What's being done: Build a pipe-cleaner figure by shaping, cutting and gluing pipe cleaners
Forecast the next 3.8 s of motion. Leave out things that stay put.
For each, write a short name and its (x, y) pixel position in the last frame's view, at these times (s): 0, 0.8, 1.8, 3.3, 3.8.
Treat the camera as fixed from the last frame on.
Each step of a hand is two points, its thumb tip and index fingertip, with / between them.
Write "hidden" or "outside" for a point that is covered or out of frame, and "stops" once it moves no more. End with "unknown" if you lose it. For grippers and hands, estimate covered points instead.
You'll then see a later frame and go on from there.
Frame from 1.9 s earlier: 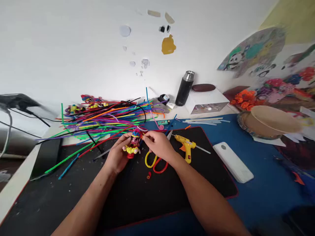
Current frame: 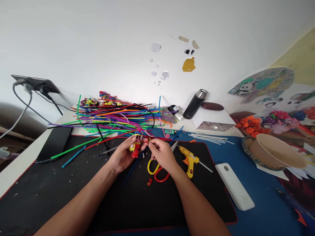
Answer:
multicolored pipe-cleaner figure: (136, 147) (137, 147) (137, 148) (141, 156) (138, 164)
small red pipe-cleaner coil: (147, 141) (147, 141) (152, 137) (152, 138) (150, 140)
left hand: (138, 138)/(140, 137) (138, 138)/(140, 137) (138, 138)/(140, 138) (143, 149)/(142, 144) (141, 157)/(138, 153)
right hand: (148, 143)/(147, 146) (150, 142)/(149, 143) (154, 140)/(153, 139) (154, 139)/(152, 142) (153, 140)/(151, 143)

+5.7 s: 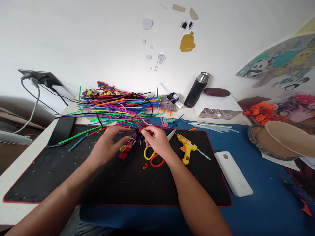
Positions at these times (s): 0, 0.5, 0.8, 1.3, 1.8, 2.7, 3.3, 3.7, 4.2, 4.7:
left hand: (130, 137)/(131, 131) (144, 130)/(145, 128) (146, 129)/(145, 129) (144, 132)/(140, 131) (142, 132)/(139, 133) (134, 124)/(135, 128) (106, 117)/(101, 130) (119, 126)/(117, 115) (143, 130)/(141, 134) (140, 130)/(139, 135)
right hand: (142, 131)/(142, 134) (144, 126)/(143, 130) (144, 127)/(143, 131) (142, 128)/(142, 134) (143, 126)/(142, 131) (146, 124)/(148, 129) (146, 124)/(147, 129) (143, 126)/(145, 131) stops

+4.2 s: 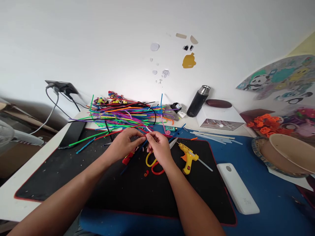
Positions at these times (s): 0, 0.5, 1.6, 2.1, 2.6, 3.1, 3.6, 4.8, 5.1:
small red pipe-cleaner coil: (146, 136) (144, 136) (137, 137) (141, 143) (148, 156) (172, 161) (159, 157) (136, 119) (142, 120)
yellow hot glue gun: (189, 156) (189, 156) (189, 156) (187, 155) (190, 154) (182, 153) (172, 148) (162, 124) (165, 128)
left hand: (146, 137)/(144, 140) (144, 136)/(142, 141) (138, 137)/(136, 139) (138, 144)/(138, 146) (146, 157)/(145, 159) (171, 162)/(170, 163) (158, 157)/(159, 159) (137, 119)/(136, 125) (142, 119)/(140, 123)
right hand: (146, 132)/(147, 137) (147, 132)/(147, 136) (153, 141)/(154, 145) (183, 161)/(190, 165) (190, 162)/(193, 165) (180, 162)/(187, 167) (169, 157)/(174, 161) (161, 128)/(153, 131) (164, 129)/(156, 135)

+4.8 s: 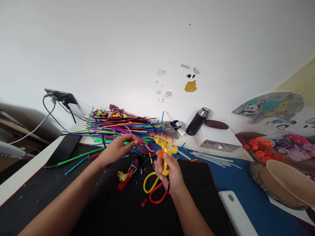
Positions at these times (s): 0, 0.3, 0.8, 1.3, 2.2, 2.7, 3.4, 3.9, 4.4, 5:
small red pipe-cleaner coil: (138, 140) (144, 140) (147, 144) stops
left hand: (140, 140)/(137, 144) (144, 140)/(142, 142) (148, 144)/(145, 145) stops
right hand: (165, 152)/(156, 154) (167, 153)/(158, 158) (165, 154)/(157, 161) (165, 155)/(158, 163) stops

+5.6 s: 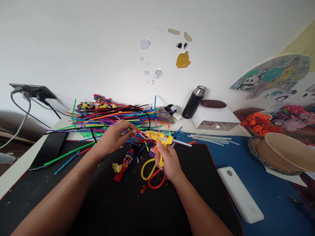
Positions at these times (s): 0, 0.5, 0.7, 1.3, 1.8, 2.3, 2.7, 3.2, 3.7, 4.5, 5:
small red pipe-cleaner coil: (138, 131) (138, 131) (138, 131) (134, 129) (140, 140) (145, 150) (158, 165) (157, 167) (153, 167) (148, 161) (141, 160)
yellow hot glue gun: (161, 140) (160, 140) (160, 140) (169, 138) (194, 153) (192, 160) (188, 165) stops
left hand: (138, 131)/(136, 133) (138, 130)/(136, 133) (138, 130)/(136, 133) (134, 128)/(132, 130) (138, 139)/(138, 143) (145, 151)/(143, 156) (156, 162)/(157, 164) (156, 168)/(157, 168) (155, 166)/(153, 165) (128, 142)/(130, 139) (131, 153)/(134, 148)
right hand: (158, 140)/(154, 152) (158, 140)/(153, 151) (157, 141)/(153, 152) (171, 138)/(160, 142) (197, 148)/(185, 154) (188, 165)/(191, 176) (162, 167)/(156, 169) (157, 168)/(155, 172) (152, 171)/(152, 171) (148, 163)/(151, 163) (140, 160)/(145, 164)

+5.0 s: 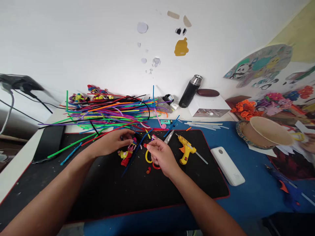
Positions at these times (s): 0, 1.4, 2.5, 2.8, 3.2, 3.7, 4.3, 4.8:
small red pipe-cleaner coil: (146, 146) (138, 143) stops
right hand: (145, 145)/(150, 148) (139, 144)/(141, 146) (138, 144)/(139, 146) (138, 144)/(139, 146) (138, 145)/(138, 147) stops

